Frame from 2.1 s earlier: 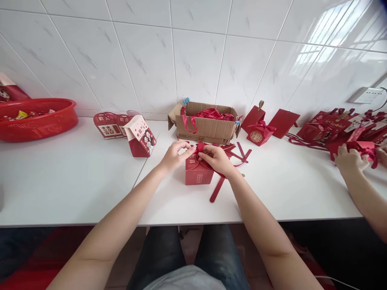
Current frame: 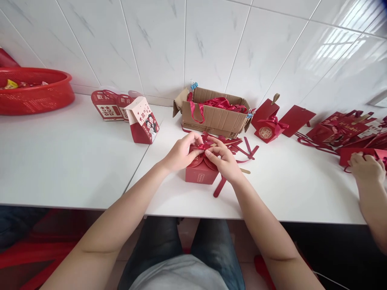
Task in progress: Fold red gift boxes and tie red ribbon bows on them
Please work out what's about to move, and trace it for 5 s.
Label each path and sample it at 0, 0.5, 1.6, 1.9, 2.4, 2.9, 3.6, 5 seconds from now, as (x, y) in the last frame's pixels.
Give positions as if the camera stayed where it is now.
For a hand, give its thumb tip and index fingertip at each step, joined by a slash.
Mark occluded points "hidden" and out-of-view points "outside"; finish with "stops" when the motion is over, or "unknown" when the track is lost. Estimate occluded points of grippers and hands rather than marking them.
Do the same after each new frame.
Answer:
red gift box with ribbon bow: (201, 168) (202, 166) (203, 162) (205, 160) (203, 159) (203, 161) stops
left hand: (203, 150)/(201, 146) (205, 152)/(203, 153) (201, 146)/(200, 147) (201, 147)/(200, 147) (200, 146)/(199, 147) (200, 146)/(198, 146) (204, 143)/(201, 146) (199, 142)/(197, 146)
right hand: (205, 151)/(204, 158) (208, 147)/(203, 153) (212, 151)/(206, 143) (221, 141)/(216, 143) (209, 145)/(200, 144) (215, 151)/(202, 150) (212, 151)/(203, 148) (217, 153)/(203, 150)

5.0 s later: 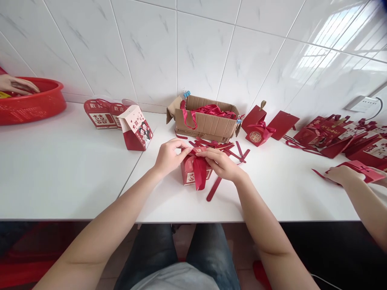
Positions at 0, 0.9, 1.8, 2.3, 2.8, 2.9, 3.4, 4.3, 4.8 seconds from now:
right hand: (208, 158)/(194, 155) (212, 155)/(206, 152) (208, 157)/(196, 156) (206, 156)/(197, 155) (206, 158)/(195, 155) (206, 158)/(195, 155) (209, 161)/(195, 159) (209, 167)/(194, 166) (208, 167)/(197, 160)

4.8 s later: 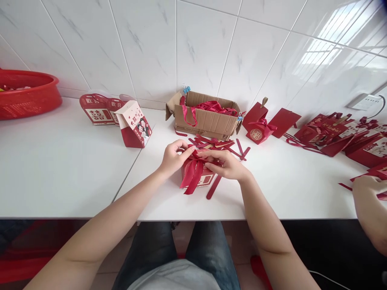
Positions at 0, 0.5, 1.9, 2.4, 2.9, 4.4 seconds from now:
red gift box with ribbon bow: (198, 170) (198, 170) (210, 144) (211, 145) (209, 154) (195, 176)
left hand: (195, 148)/(189, 153) (188, 144)/(185, 143) (199, 160)/(194, 161) (187, 152)/(182, 156) (184, 148)/(182, 148) (191, 153)/(192, 153)
right hand: (209, 165)/(197, 157) (217, 145)/(208, 143) unknown

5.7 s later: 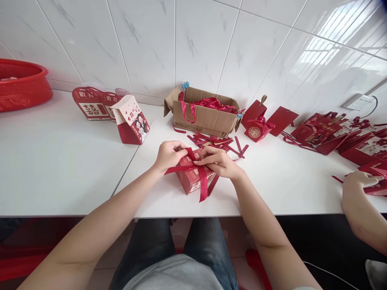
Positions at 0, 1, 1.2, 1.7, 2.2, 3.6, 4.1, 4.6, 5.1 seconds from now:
red gift box with ribbon bow: (195, 173) (195, 168) (193, 170) (194, 173) (194, 173) (194, 173) (202, 167) (273, 138) (268, 143)
left hand: (188, 151)/(189, 153) (191, 149)/(192, 147) (190, 149)/(190, 147) (192, 150)/(190, 148) (190, 149)/(190, 150) (188, 148)/(189, 147) (190, 150)/(191, 140) (190, 150)/(188, 138) (191, 150)/(188, 140)
right hand: (207, 161)/(194, 167) (209, 148)/(200, 142) (202, 154)/(197, 152) (195, 158)/(195, 156) (193, 159)/(199, 163) (198, 154)/(200, 155) (213, 175)/(201, 144) (260, 139)/(286, 145) (280, 147)/(276, 146)

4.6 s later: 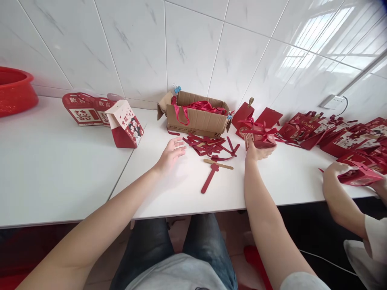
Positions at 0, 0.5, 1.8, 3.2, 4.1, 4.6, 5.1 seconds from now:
pink and red gift box with cartoon couple: (125, 125) (125, 125) (191, 148) (183, 160) (180, 155) (176, 147) (175, 146)
red handle strip: hidden hidden hidden hidden (216, 140) (201, 141) (200, 148)
gold-backed handle strip: hidden hidden hidden hidden (214, 143) (203, 144) (202, 148)
left hand: (185, 150)/(182, 140) (185, 151)/(182, 141) (183, 156)/(181, 142) (183, 146)/(178, 148) (179, 142)/(174, 143) (180, 146)/(168, 136) (198, 166)/(203, 158)
right hand: (250, 138)/(273, 143) (268, 144)/(264, 144) (210, 143)/(212, 132) (213, 142)/(205, 144) (227, 137)/(227, 138) (216, 133)/(214, 134) (206, 142)/(206, 142)

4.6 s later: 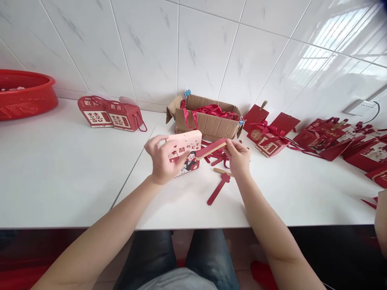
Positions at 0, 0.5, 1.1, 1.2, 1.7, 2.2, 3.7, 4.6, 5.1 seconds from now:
red handle strip: (210, 147) (210, 156) (210, 161) (210, 158) (209, 164) (202, 176) (196, 198) stops
gold-backed handle strip: (213, 151) (212, 156) (217, 156) (217, 154) (216, 158) (207, 170) (229, 164) hidden hidden
left hand: (189, 153)/(177, 142) (207, 175)/(213, 167) (205, 168)/(204, 166) (201, 166)/(203, 164) (203, 167)/(205, 164) (205, 170)/(202, 162) (200, 170)/(199, 180) (181, 132)/(182, 130) (181, 145)/(180, 139)
right hand: (228, 140)/(225, 141) (216, 149)/(216, 149) (222, 145)/(221, 148) (223, 145)/(221, 148) (220, 148)/(219, 151) (215, 152)/(214, 155) (231, 144)/(230, 146) (243, 142)/(244, 139) (192, 123)/(188, 114)

